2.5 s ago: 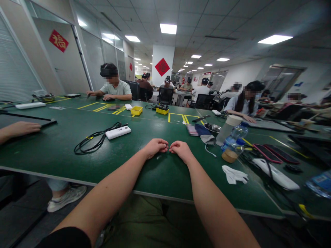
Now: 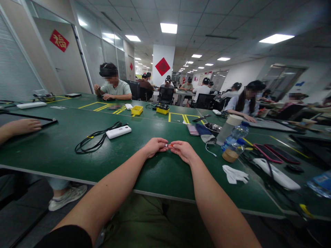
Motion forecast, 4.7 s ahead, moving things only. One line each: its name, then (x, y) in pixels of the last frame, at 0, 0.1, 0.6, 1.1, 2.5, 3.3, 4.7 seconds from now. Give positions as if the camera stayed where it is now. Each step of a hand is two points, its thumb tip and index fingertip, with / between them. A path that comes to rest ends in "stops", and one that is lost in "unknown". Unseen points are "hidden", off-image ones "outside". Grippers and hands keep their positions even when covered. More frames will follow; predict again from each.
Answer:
left hand: (168, 145)/(168, 143) (168, 146)/(168, 143) (168, 146)/(168, 143) (168, 146)/(168, 143) (167, 144)/(168, 141) (167, 144)/(168, 142) (164, 138)/(168, 142)

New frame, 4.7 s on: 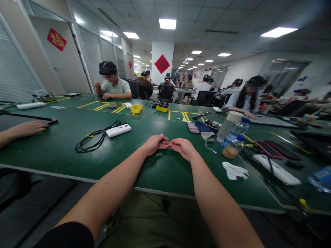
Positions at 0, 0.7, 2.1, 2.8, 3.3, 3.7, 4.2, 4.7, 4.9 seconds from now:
left hand: (164, 136)/(168, 140) (165, 144)/(167, 141) (165, 146)/(170, 141) (166, 145)/(170, 142) (166, 142)/(169, 141) (166, 145)/(170, 141) stops

